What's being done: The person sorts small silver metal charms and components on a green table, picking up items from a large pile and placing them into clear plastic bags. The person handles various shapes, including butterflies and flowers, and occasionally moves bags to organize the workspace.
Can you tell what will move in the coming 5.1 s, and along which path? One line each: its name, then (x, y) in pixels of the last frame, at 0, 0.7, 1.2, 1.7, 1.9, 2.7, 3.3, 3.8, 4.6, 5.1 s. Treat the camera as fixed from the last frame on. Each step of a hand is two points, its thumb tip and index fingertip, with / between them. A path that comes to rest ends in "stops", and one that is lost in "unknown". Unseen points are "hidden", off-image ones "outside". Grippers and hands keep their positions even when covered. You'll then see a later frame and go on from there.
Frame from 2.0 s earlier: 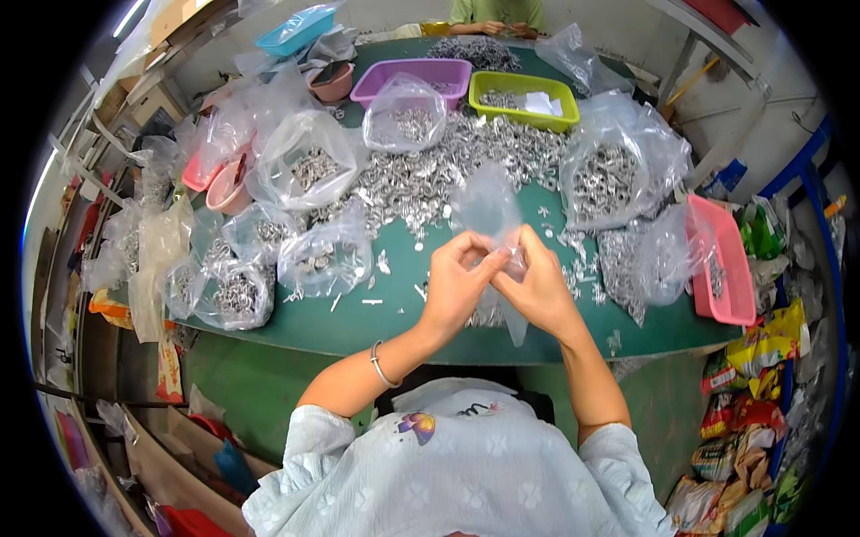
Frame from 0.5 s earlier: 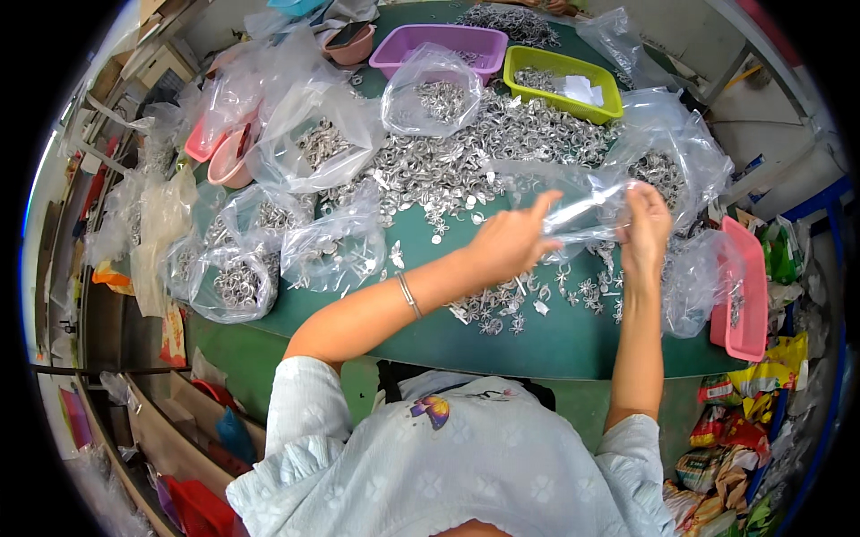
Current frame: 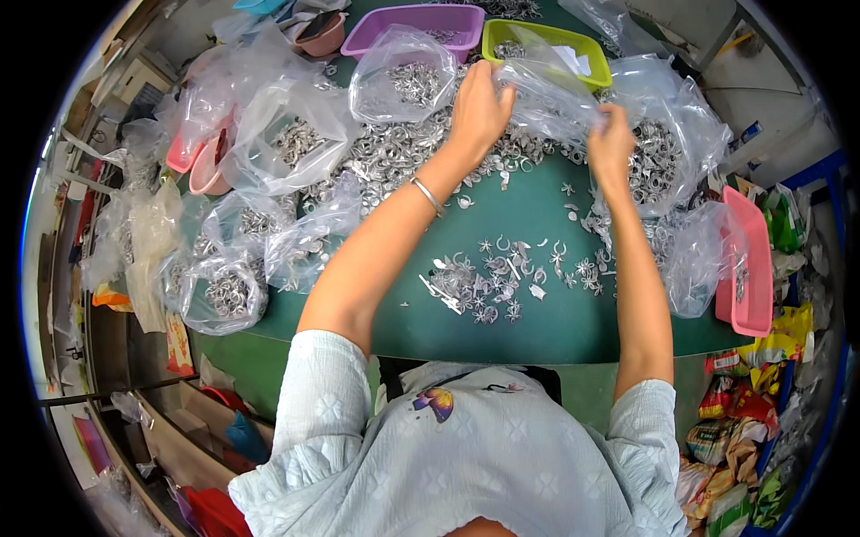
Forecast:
clear plastic bag: (551, 94) (544, 98) (530, 115) stops
handful of flat silver charms: hidden hidden hidden hidden (452, 297) (471, 292) (496, 351) (476, 361) hidden hidden
left hand: (514, 91)/(493, 62) (513, 103)/(525, 89) (527, 194)/(541, 165) (464, 270)/(467, 263) (455, 290)/(461, 280) (472, 279)/(481, 282) (505, 326)/(524, 335) (490, 334)/(507, 347) (458, 288)/(457, 272) (446, 284)/(443, 267)
right hand: (592, 123)/(602, 109) (562, 136)/(564, 109) (535, 292)/(537, 278) (531, 284)/(530, 274) (538, 291)/(537, 280) (546, 277)/(544, 265) (538, 273)/(545, 265) (510, 303)/(518, 290) (527, 272)/(520, 267) (513, 289)/(520, 282)

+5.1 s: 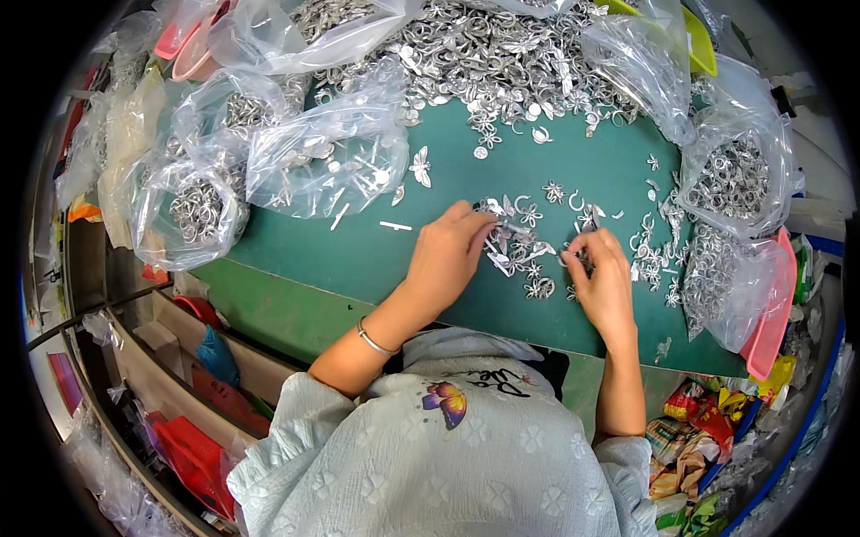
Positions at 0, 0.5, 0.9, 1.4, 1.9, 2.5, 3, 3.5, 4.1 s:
handful of flat silver charms: hidden hidden (476, 274) hidden hidden hidden (444, 267) (436, 265) (428, 262)
small bunch of silver charms: (585, 258) (585, 256) (585, 253) (576, 252) hidden hidden (544, 225) (549, 215) hidden
left hand: (492, 232)/(495, 210) (478, 267)/(465, 242) (478, 278)/(471, 282) (476, 257)/(491, 262) (459, 227)/(457, 219) (501, 234)/(499, 221) (440, 231)/(448, 250) (478, 223)/(474, 205) (443, 241)/(437, 246)
right hand: (569, 258)/(580, 253) (560, 252)/(563, 242) (601, 246)/(588, 234) (582, 238)/(576, 228) (544, 237)/(545, 225) (559, 210)/(551, 211) (547, 200)/(541, 203) (551, 210)/(551, 208) (506, 224)/(515, 222)

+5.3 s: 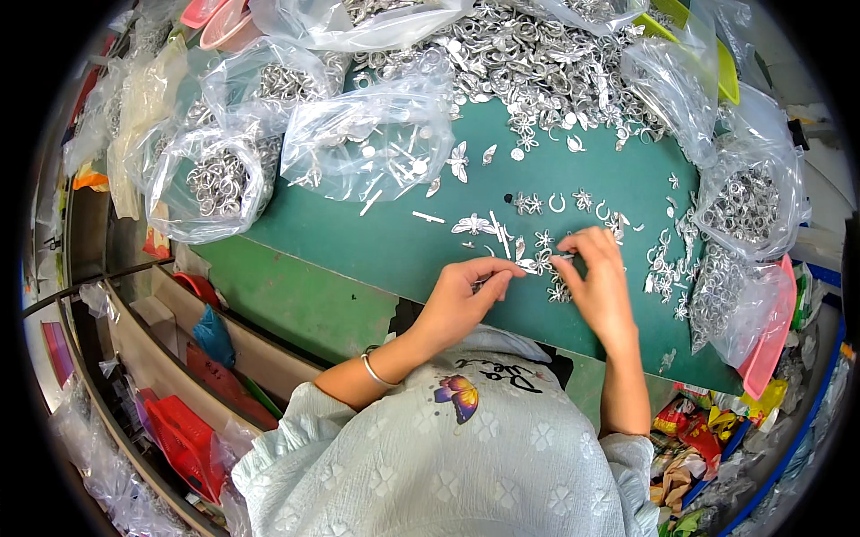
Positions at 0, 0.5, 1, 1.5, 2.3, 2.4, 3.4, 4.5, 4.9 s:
clear plastic bag: (672, 86) (672, 86) (672, 86) (672, 86) (672, 86) (672, 86) (672, 86) (692, 73) (684, 73)
handful of flat silver charms: (478, 283) (479, 283) (480, 282) (490, 259) (448, 286) (448, 287) (480, 250) hidden hidden
left hand: (515, 281)/(520, 276) (523, 271)/(520, 260) (503, 272)/(515, 267) (514, 268)/(513, 255) (448, 243)/(473, 246) (448, 247)/(472, 250) (470, 217)/(502, 217) (657, 63)/(652, 71) (660, 56)/(637, 16)
right hand: (558, 260)/(568, 248) (597, 268)/(603, 261) (588, 270)/(591, 261) (567, 262)/(571, 248) (448, 197)/(457, 179) (445, 197)/(454, 180) (539, 216)/(520, 190) (705, 47)/(691, 36) (692, 188)/(693, 170)

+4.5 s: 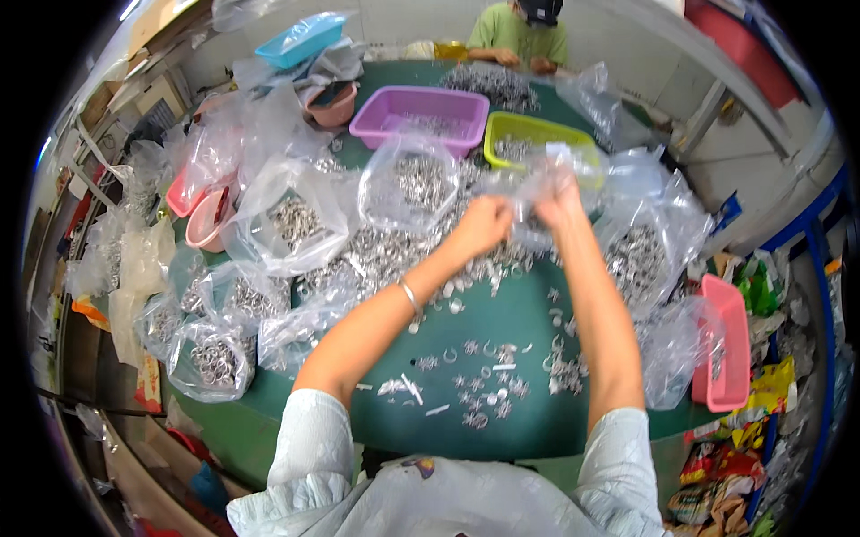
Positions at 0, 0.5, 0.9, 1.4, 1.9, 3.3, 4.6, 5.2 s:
clear plastic bag: (535, 195) (517, 211) stops
left hand: (500, 208)/(501, 215) (495, 205)/(472, 178) (494, 363)/(506, 357) (477, 366)/(480, 368) (480, 367)/(483, 354) (490, 341)/(490, 345) (525, 357)/(537, 361) (527, 347)/(533, 354)
right hand: (542, 161)/(529, 158) (549, 297)/(547, 282) (558, 372)/(564, 359) (556, 369)/(564, 363) (555, 369)/(562, 364) (576, 343)/(588, 342) (548, 376)/(555, 364) (559, 365)/(565, 363)

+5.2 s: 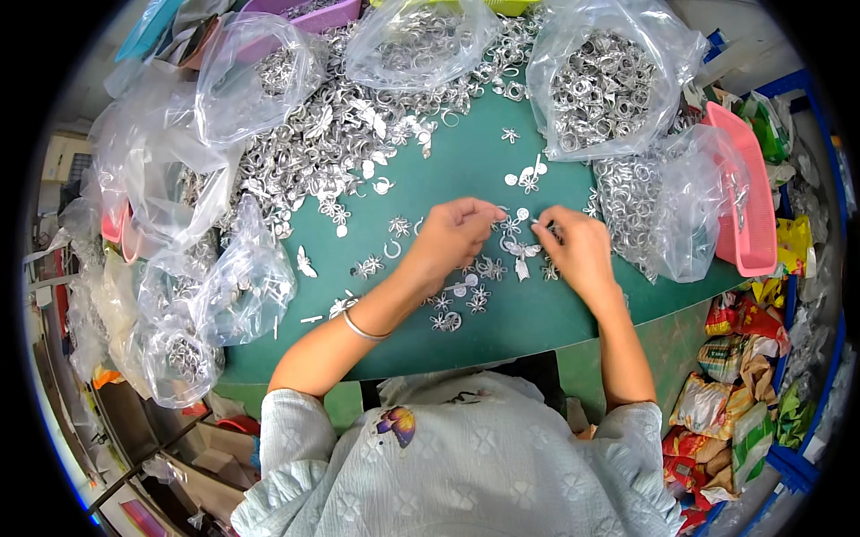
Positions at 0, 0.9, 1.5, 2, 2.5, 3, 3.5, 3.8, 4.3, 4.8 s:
handful of silver charms: hidden (479, 350) (471, 352) (477, 353) (468, 344) (467, 346) (463, 341) (454, 367) hidden hidden
left hand: (491, 214)/(503, 221) (499, 327)/(521, 330) (491, 339)/(515, 323) (492, 327)/(516, 323) (483, 321)/(509, 319) (483, 323)/(507, 318) (470, 304)/(499, 305) (462, 334)/(485, 348) (359, 325)/(346, 309) (341, 283)/(323, 263)
right hand: (543, 228)/(550, 223) (556, 262)/(556, 230) (538, 193)/(537, 174) (534, 210)/(537, 203) (554, 204)/(551, 194) (564, 227)/(564, 208) (524, 268)/(521, 255) (412, 257)/(391, 224) (396, 318)/(368, 294) (376, 250)/(352, 217)

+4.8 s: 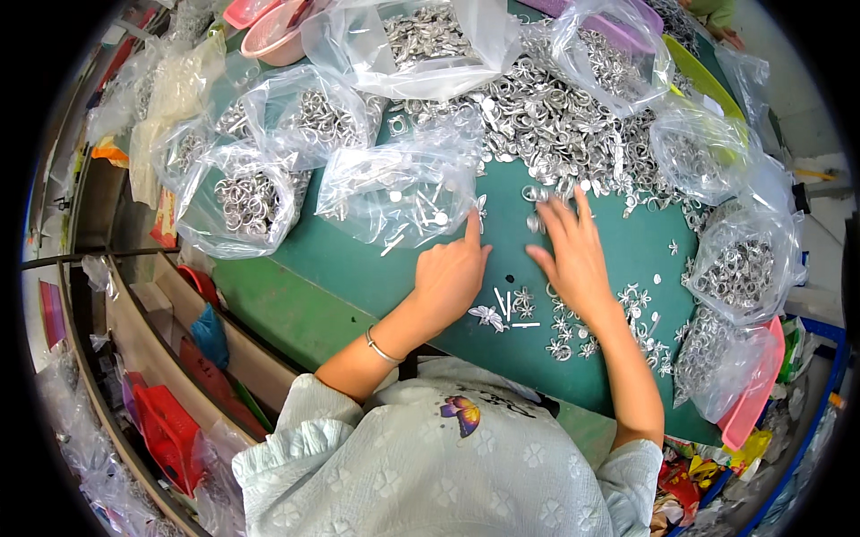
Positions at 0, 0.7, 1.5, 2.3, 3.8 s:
handful of silver charms: hidden hidden (498, 228) (506, 284) (527, 294)
silver butterfly charm: (480, 212) (504, 292) (504, 292) hidden hidden
silver ring: (531, 193) (531, 193) (547, 244) (564, 288) (604, 316)
left hand: (483, 251)/(478, 221) (497, 266)/(500, 244) (528, 230)/(523, 232) (542, 289)/(545, 277) (562, 307)/(569, 284)
right hand: (536, 249)/(543, 209) (583, 254)/(584, 244) (540, 255)/(535, 231) (564, 280)/(559, 290) (595, 292)/(576, 306)

